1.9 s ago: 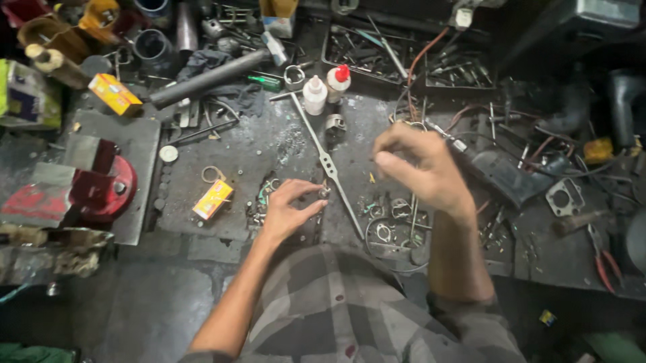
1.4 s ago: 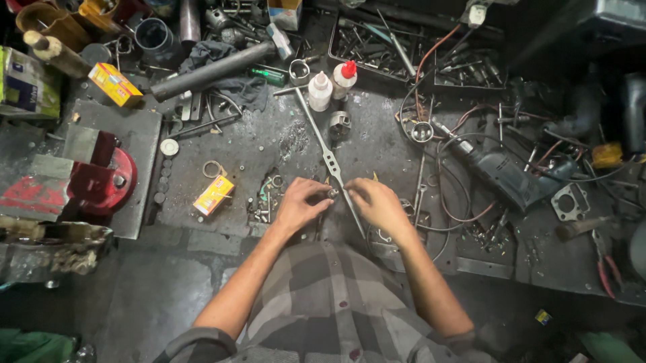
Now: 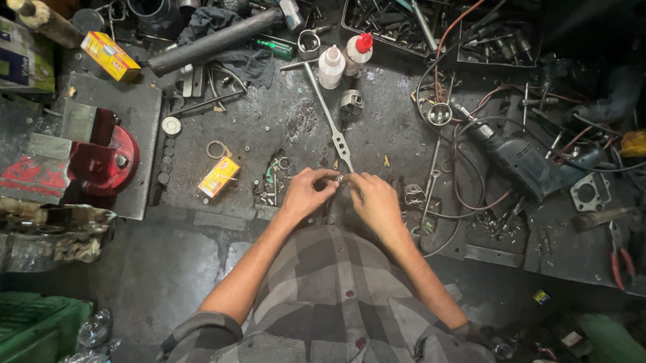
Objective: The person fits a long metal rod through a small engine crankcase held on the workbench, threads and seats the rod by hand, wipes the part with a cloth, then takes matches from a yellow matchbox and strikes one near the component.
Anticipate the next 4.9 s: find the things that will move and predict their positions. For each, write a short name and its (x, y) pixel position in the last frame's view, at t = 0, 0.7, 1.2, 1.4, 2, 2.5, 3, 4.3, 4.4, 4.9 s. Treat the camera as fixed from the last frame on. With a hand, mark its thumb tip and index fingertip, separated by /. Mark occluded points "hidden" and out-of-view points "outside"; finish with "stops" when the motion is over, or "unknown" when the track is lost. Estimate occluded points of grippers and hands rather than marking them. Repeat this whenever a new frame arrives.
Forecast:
small metal piston: (414, 196) (414, 196) (414, 196) (408, 192) (391, 179) (351, 173) (355, 170) (343, 178) (350, 172) (364, 171)
right hand: (351, 188)/(349, 180) (350, 189)/(347, 180) (351, 187)/(350, 177) (394, 178)/(399, 168) (385, 190)/(401, 166) (353, 185)/(357, 155) (351, 184)/(355, 155) (338, 189)/(340, 159) (346, 185)/(351, 154) (353, 184)/(362, 155)

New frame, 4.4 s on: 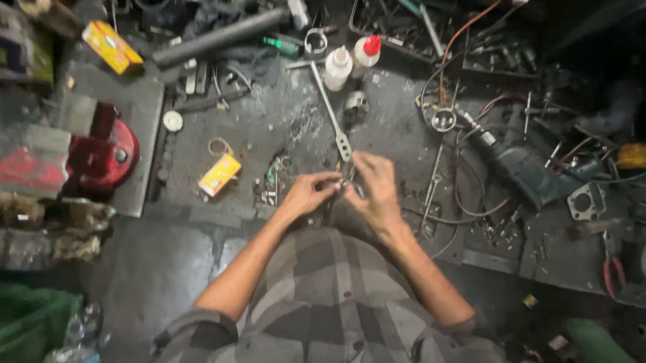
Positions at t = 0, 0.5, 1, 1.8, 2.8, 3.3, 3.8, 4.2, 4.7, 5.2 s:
small threaded metal sleeve: (342, 184) (342, 182) hidden hidden (349, 180) (343, 179) (322, 162) (324, 160) (312, 163) (353, 165)
small metal piston: (352, 174) (367, 174) (340, 182) hidden (397, 142) stops
steel T-handle rod tool: hidden hidden hidden hidden hidden hidden hidden hidden (623, 190) outside
left hand: (336, 188)/(339, 174) (336, 189)/(339, 175) (335, 186)/(337, 172) (333, 187)/(336, 172) (350, 193)/(345, 176) (346, 195)/(335, 181) (321, 174)/(317, 157) (332, 162)/(326, 148) (316, 172)/(308, 157) (350, 178)/(347, 163)
right hand: (348, 187)/(355, 157) (356, 186)/(366, 158) (343, 189)/(349, 160) (346, 190)/(347, 160) (389, 170)/(395, 152) (389, 188)/(397, 167) (501, 175)/(519, 162) (598, 192)/(615, 177) (576, 194)/(584, 175) outside

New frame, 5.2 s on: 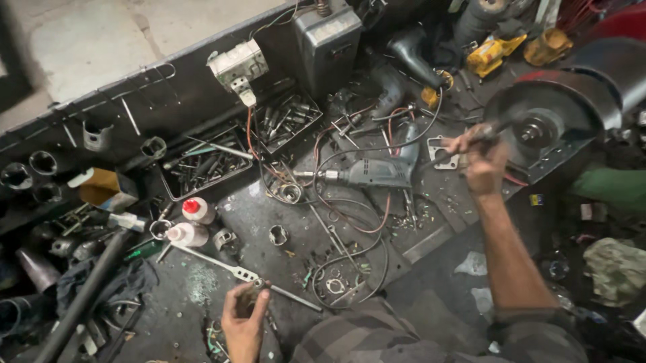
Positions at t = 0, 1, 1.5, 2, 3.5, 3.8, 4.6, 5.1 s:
small threaded metal sleeve: (259, 284) (266, 322) (262, 324) (239, 348) outside outside outside outside
steel T-handle rod tool: (474, 141) (334, 284) (326, 291) (336, 258) (294, 349) outside outside outside
left hand: (265, 296)/(254, 287) (271, 333)/(262, 318) (268, 337)/(258, 319) (256, 353)/(239, 338) outside outside outside outside
right hand: (472, 136)/(474, 133) (337, 262)/(310, 280) (320, 294)/(315, 295) (324, 266)/(331, 246) (289, 319)/(300, 358) (289, 333)/outside outside outside

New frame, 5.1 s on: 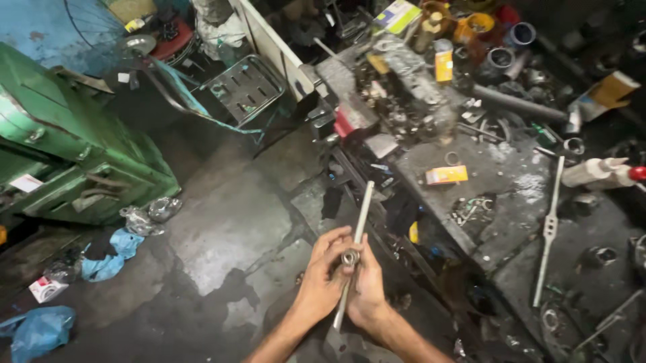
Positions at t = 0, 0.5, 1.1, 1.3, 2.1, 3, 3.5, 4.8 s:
small threaded metal sleeve: (349, 258) (311, 264) hidden hidden hidden hidden hidden hidden
steel T-handle rod tool: (354, 255) (314, 254) (302, 105) (338, 16) (393, 29) (384, 35) (388, 44) (391, 18)
left hand: (348, 267)/(352, 245) (302, 254)/(318, 255) (295, 94)/(312, 109) (350, 19)/(353, 28) (387, 41)/(392, 30) (380, 50)/(394, 54) (369, 42)/(380, 50) (367, 29)/(384, 2)
right hand: (367, 239)/(348, 247) (312, 234)/(303, 239) (368, 134)/(360, 122) (418, 147)/(413, 136) (413, 157)/(414, 148) (328, 63)/(339, 48) (422, 44)/(441, 22) outside

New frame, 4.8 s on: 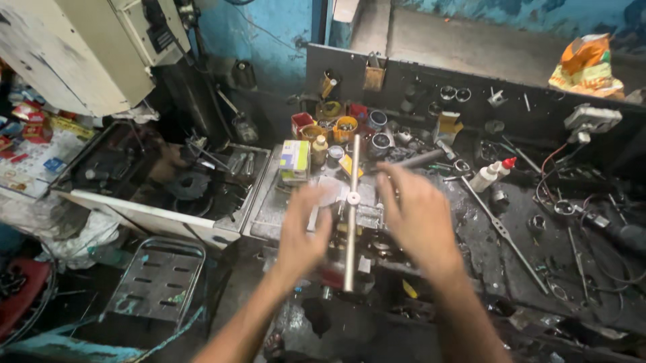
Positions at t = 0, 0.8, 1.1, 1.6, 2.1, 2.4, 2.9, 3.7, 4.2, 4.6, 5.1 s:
left hand: (332, 212)/(336, 189) (357, 143)/(364, 141) (336, 233)/(350, 221) (291, 160)/(302, 156) (329, 208)/(334, 169) (294, 203)/(292, 178) (360, 171)/(366, 149) (389, 160)/(400, 147) (306, 203)/(294, 172) (393, 168)/(401, 167) (303, 206)/(293, 175)
right hand: (375, 181)/(378, 164) (352, 258)/(362, 271) (373, 177)/(381, 184) (404, 215)/(411, 222) (374, 176)/(386, 186) (399, 186)/(403, 186) (335, 208)/(348, 219) (302, 236)/(313, 249) (405, 178)/(412, 183) (298, 231)/(315, 248) (400, 181)/(409, 184)

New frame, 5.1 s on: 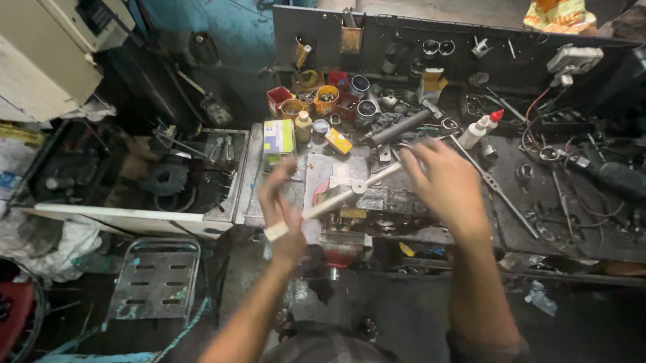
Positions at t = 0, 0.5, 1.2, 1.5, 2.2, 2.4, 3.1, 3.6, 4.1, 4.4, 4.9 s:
left hand: (303, 198)/(287, 166) (350, 146)/(352, 134) (377, 129)/(376, 117) (328, 202)/(321, 177) (383, 129)/(379, 107) (335, 172)/(339, 150) (372, 125)/(367, 120) (335, 244)/(315, 212) (378, 119)/(381, 124) (338, 166)/(342, 145) (300, 147)/(293, 135)
right hand: (403, 158)/(410, 159) (331, 206)/(344, 220) (330, 241)/(348, 255) (390, 161)/(397, 169) (332, 225)/(347, 243) (374, 174)/(382, 187) (348, 243)/(357, 247) (381, 137)/(382, 131) (333, 239)/(359, 255) (374, 185)/(381, 188) (406, 209)/(415, 211)

